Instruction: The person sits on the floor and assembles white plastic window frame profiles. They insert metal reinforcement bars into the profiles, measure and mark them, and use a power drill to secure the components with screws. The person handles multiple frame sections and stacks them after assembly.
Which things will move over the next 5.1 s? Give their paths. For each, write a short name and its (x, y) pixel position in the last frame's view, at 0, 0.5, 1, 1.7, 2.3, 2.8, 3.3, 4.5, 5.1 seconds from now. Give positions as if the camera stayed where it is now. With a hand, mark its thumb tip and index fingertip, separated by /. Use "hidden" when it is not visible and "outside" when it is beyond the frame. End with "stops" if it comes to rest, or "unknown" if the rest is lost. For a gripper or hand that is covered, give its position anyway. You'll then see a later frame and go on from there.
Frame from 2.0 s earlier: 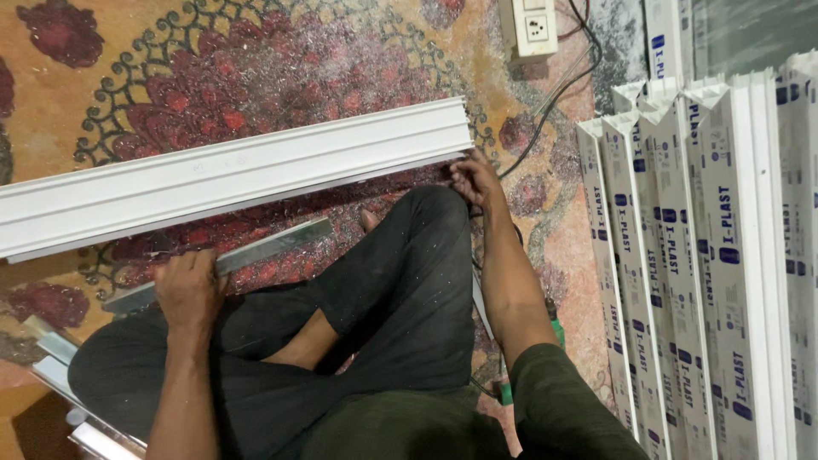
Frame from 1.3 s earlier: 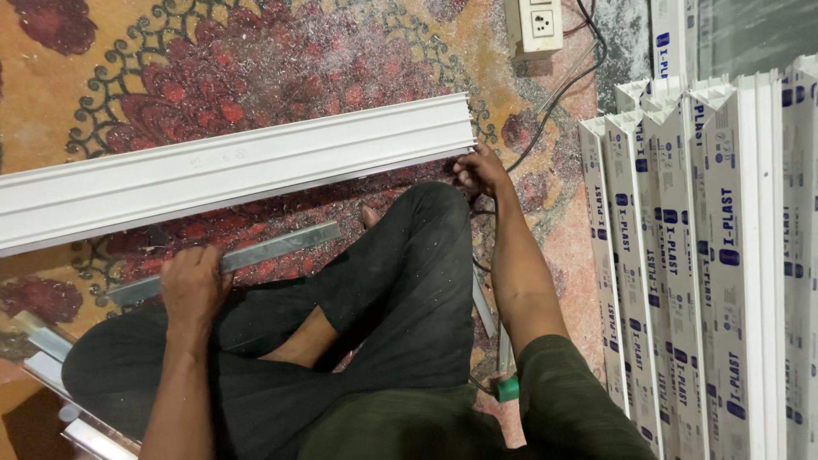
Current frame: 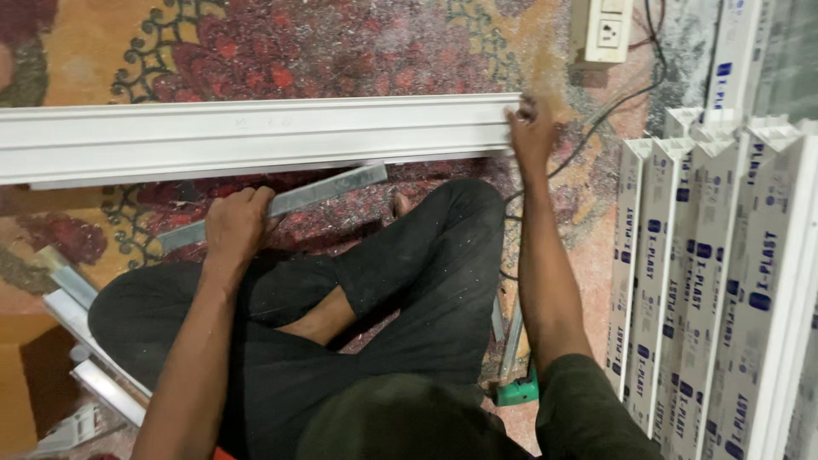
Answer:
white plastic window frame profile: (256, 137) (276, 141) (317, 135) (332, 132) (330, 133) (334, 130) (341, 132) (341, 145) (322, 151)
galvanized metal reinforcement bar: (276, 204) (450, 141) (621, 133) (589, 130) (572, 125) (573, 130) (541, 137) (556, 137) hidden
left hand: (281, 216)/(271, 201) (416, 170)/(420, 142) (334, 176)/(318, 101) (340, 177)/(322, 102) (338, 179)/(319, 111) (339, 174)/(321, 110) (342, 173)/(322, 113) (340, 185)/(319, 130) (332, 194)/(313, 124)
right hand: (507, 114)/(521, 98) (477, 165)/(478, 140) (633, 136)/(623, 137) (597, 131)/(587, 126) (576, 126)/(575, 126) (571, 131)/(569, 128) (561, 141)/(565, 116) (599, 122)/(590, 127) (525, 139)/(517, 149)

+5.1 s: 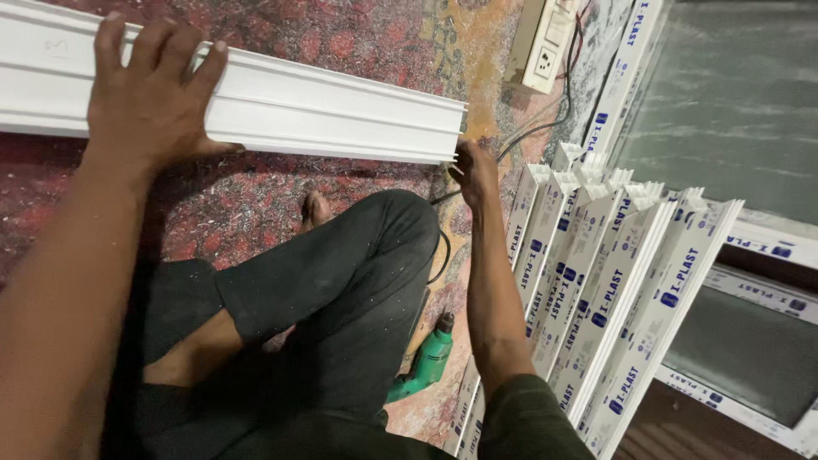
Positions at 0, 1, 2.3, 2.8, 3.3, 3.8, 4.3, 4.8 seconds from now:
white plastic window frame profile: (230, 98) (112, 79) (70, 221) (137, 238) (169, 257) (111, 256) (124, 279) (203, 299)
left hand: (231, 158)/(218, 50) (222, 152)/(201, 37) (204, 342)/(254, 271) (323, 402)/(372, 347) (325, 400)/(372, 344) (306, 417)/(361, 365) (300, 423)/(357, 367) (319, 408)/(370, 358)
right hand: (465, 142)/(454, 149) (453, 124)/(449, 130) (451, 397)/(456, 372) (445, 408)/(440, 400) (463, 422)/(439, 399) outside/(418, 416) (440, 443)/(402, 400) (434, 429)/(425, 396)

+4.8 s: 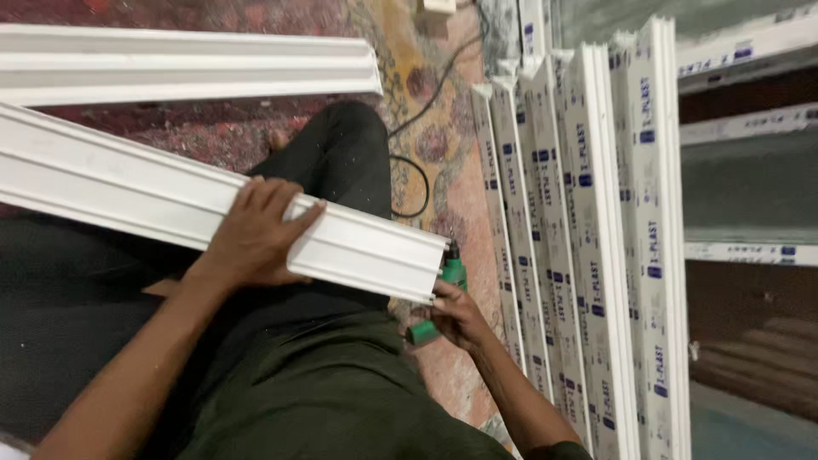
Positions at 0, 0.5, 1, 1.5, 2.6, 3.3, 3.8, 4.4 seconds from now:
white plastic window frame profile: (179, 204) (250, 212) (255, 213) (245, 211) (250, 205) (83, 206) (41, 192) (61, 189)
long thin metal strip: hidden hidden hidden hidden hidden (514, 215) (345, 279) (391, 266)
left hand: (306, 280)/(321, 210) (316, 271)/(321, 207) (280, 265)/(273, 230) (272, 260)/(264, 234) (264, 253)/(254, 236) (264, 279)/(248, 266) (217, 251)/(194, 228) (124, 238)/(115, 225)
right hand: (435, 302)/(421, 284) (437, 283)/(438, 281) (409, 272)/(412, 264) (417, 259)/(424, 257) (370, 263)/(371, 255) (504, 211)/(503, 213) (314, 281)/(307, 264) (390, 272)/(382, 259)

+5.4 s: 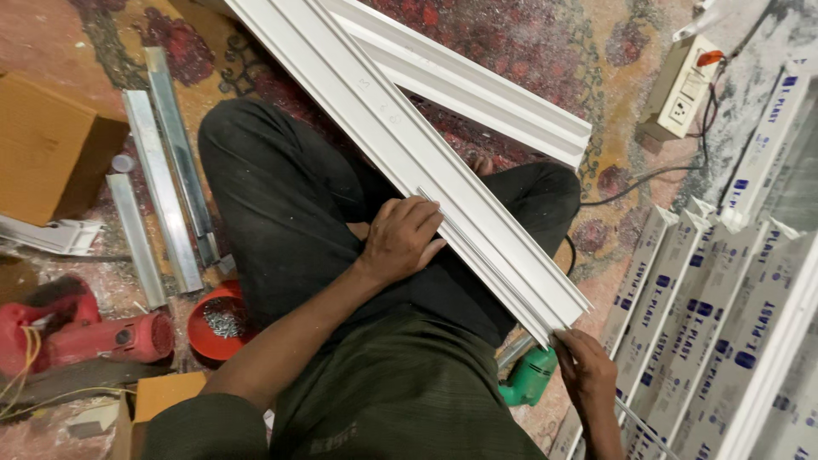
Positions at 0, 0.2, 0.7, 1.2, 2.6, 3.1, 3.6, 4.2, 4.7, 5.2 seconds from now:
long thin metal strip: (552, 335) (551, 336) (552, 335) (549, 333) (577, 324) (577, 318) (574, 321) (528, 336) (513, 323) (510, 269)
left hand: (441, 243)/(441, 215) (439, 243)/(440, 214) (441, 245)/(437, 210) (440, 243)/(435, 209) (395, 187)/(409, 105) (395, 189)/(406, 105) (396, 187)/(405, 103) (386, 188)/(388, 186) (419, 206)/(421, 203) (387, 183)/(384, 153)
right hand: (553, 341)/(560, 332) (550, 341)/(558, 332) (552, 345)/(556, 331) (549, 344)/(554, 330) (576, 333)/(575, 333) (577, 334)/(574, 338) (576, 333)/(573, 336) (549, 354)/(546, 356) (469, 280)/(452, 248) (462, 224)/(449, 204)

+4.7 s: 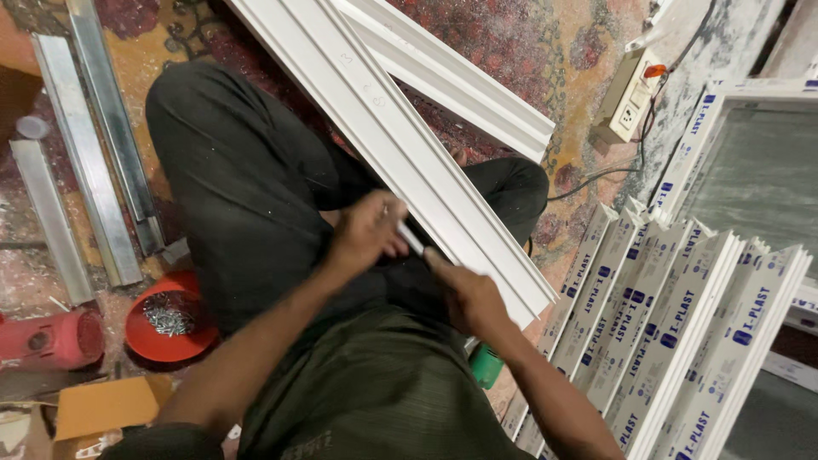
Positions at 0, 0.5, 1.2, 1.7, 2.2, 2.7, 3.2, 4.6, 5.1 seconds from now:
white plastic window frame profile: (381, 128) (375, 122) (383, 126) (386, 147) (386, 147) (387, 169) (366, 154) (370, 149) (372, 143)
long thin metal strip: (492, 326) (487, 271) (491, 272) (490, 302) (510, 380) (554, 420) (530, 361) (508, 327) (504, 329)
left hand: (402, 204)/(402, 201) (365, 177)/(365, 145) (367, 178)/(366, 149) (387, 209)/(387, 191) (455, 288)/(449, 292) (496, 326)/(508, 306) (437, 235)/(433, 233) (390, 188)/(391, 178) (306, 84)/outside
right hand: (446, 282)/(431, 249) (440, 225)/(428, 203) (444, 222)/(433, 202) (462, 282)/(448, 255) (505, 389)/(499, 377) (549, 419)/(542, 409) (543, 383)/(538, 372) (511, 341)/(511, 333) (515, 339)/(515, 333)

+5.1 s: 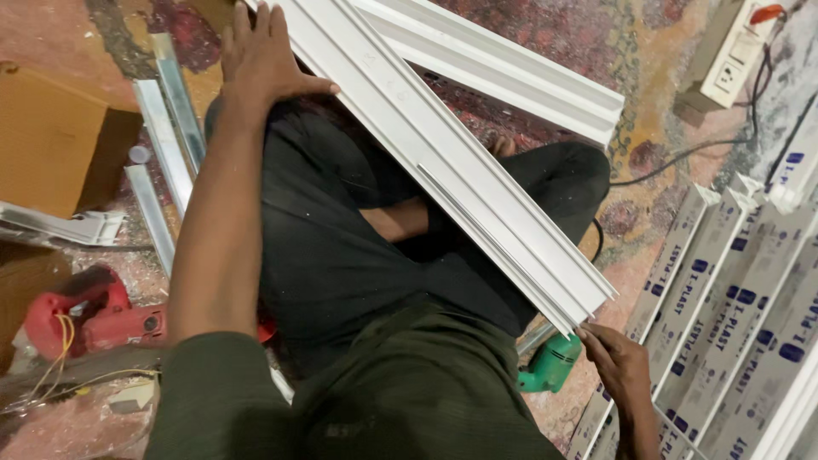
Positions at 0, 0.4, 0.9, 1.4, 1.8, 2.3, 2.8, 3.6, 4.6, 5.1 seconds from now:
white plastic window frame profile: (419, 134) (421, 135) (407, 126) (404, 134) (433, 150) (430, 162) (428, 157) (426, 158) stops
long thin metal strip: (569, 322) (566, 317) (567, 312) (556, 294) (645, 412) outside (669, 450) (641, 395) (602, 354) (584, 341)
left hand: (334, 89)/(277, 2) (327, 88)/(289, 28) (330, 89)/(287, 40) (388, 114)/(377, 80) (532, 265)/(567, 214) (520, 290)/(582, 233) (526, 286)/(586, 230) (524, 286)/(582, 229) (515, 288)/(573, 231) (514, 289)/(569, 231)
right hand: (582, 333)/(583, 326) (580, 327)/(581, 322) (587, 329)/(587, 323) (585, 322)/(586, 316) (682, 448)/(666, 446) outside outside (662, 412)/(652, 416) (624, 372)/(617, 373) (608, 361)/(604, 367)

